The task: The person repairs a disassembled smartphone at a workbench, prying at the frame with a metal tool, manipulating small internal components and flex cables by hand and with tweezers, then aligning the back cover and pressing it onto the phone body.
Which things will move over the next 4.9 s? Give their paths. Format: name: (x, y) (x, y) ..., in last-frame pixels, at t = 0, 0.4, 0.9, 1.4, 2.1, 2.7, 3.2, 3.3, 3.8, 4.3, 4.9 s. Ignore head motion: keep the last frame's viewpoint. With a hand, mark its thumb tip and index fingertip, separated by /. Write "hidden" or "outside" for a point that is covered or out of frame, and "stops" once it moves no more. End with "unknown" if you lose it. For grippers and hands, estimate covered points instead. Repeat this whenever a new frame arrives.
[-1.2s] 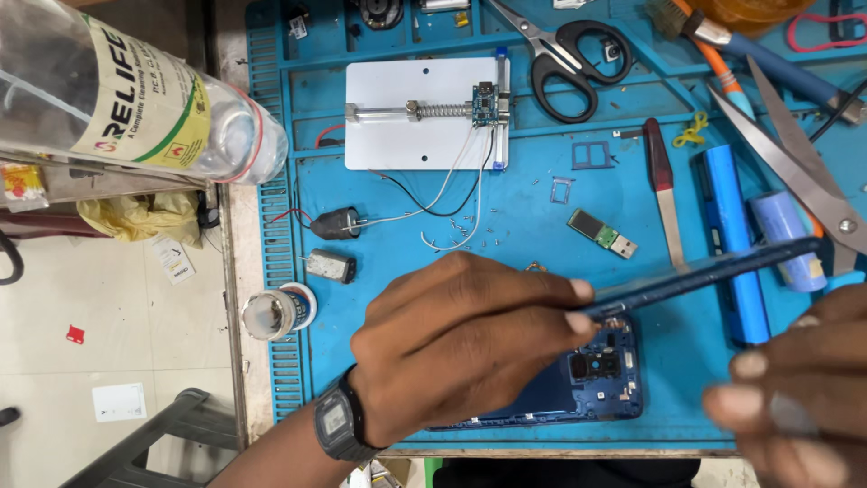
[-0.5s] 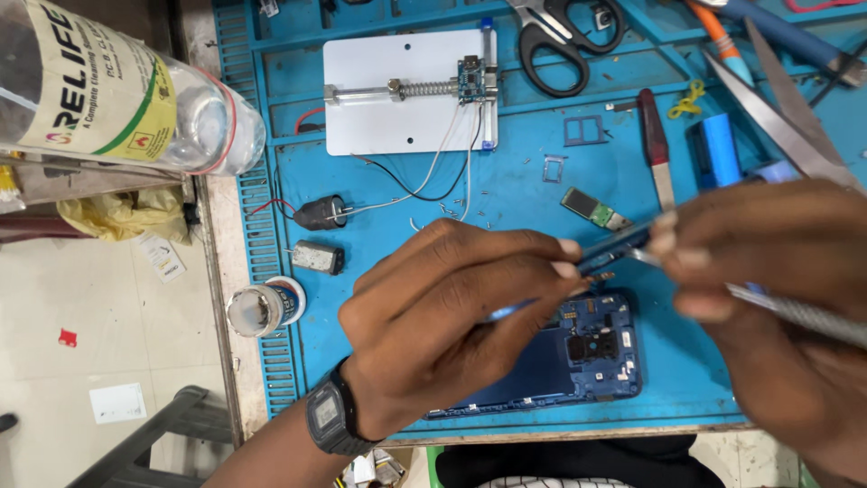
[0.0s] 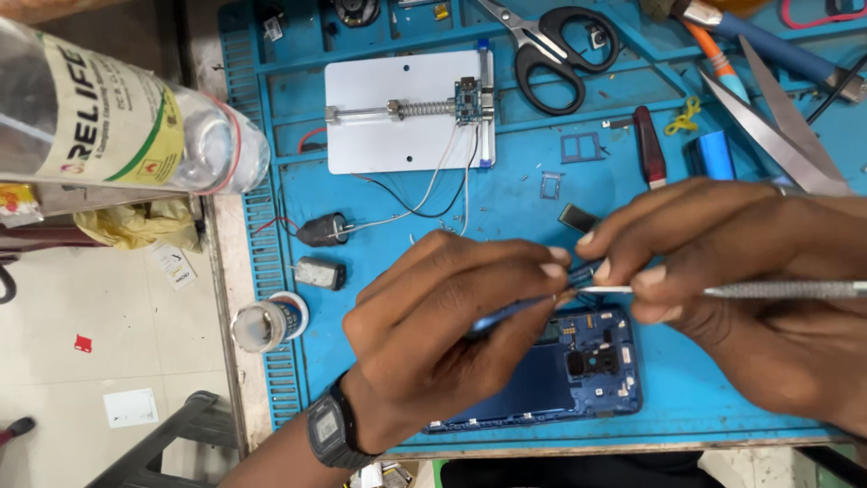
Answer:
dark blue phone back cover: (580, 277) (595, 294) (596, 295) (593, 282) (599, 293) (596, 295) (596, 292) (595, 292) (595, 292) (590, 305) (595, 292)
metal pry tool with knurled handle: (745, 290) (763, 333) (758, 341) (775, 315) (785, 373) (776, 364) (777, 371) (779, 375) (787, 378) (772, 340) (771, 341)
left hand: (564, 290)/(551, 272) (562, 310)/(566, 290) (564, 318)/(572, 297) (564, 294)/(572, 283) (566, 310)/(570, 289) (558, 308)/(566, 278) (564, 311)/(573, 281) (565, 311)/(573, 281) (574, 304)/(574, 286) (567, 342)/(594, 328) (572, 380)/(585, 365)
right hand: (639, 291)/(655, 274) (637, 331)/(667, 298) (637, 346)/(655, 321) (641, 321)/(653, 297) (647, 362)/(660, 325) (654, 376)/(643, 325) (671, 388)/(646, 328) (665, 386)/(639, 329) (658, 376)/(638, 336) (632, 358)/(644, 338) (629, 380)/(643, 342)

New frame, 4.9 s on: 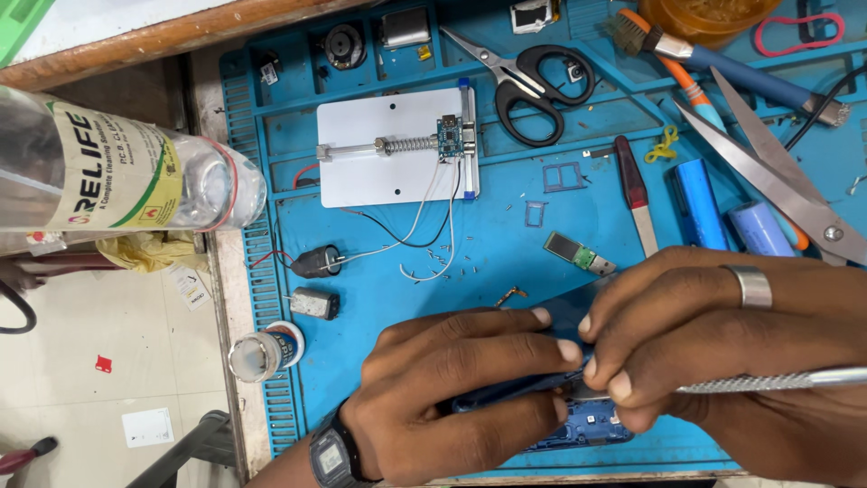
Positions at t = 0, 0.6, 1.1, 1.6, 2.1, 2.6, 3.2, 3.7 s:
metal pry tool with knurled handle: (738, 384) (733, 396) (736, 430) (739, 460) (603, 432) (606, 430) (603, 433) hidden
left hand: (549, 418)/(558, 406) (546, 416)/(550, 405) (551, 418)/(555, 416) (552, 421)/(548, 425) (546, 412)/(548, 428) (553, 417)/(548, 428) (551, 408)/(549, 424) (560, 411)/(559, 421)
right hand: (604, 419)/(611, 384) (612, 429)/(616, 399) (650, 461)/(611, 423) (621, 455)/(630, 408) (636, 484)/(615, 419) (633, 481)/(613, 420) outside/(608, 424) (622, 459)/(616, 419)

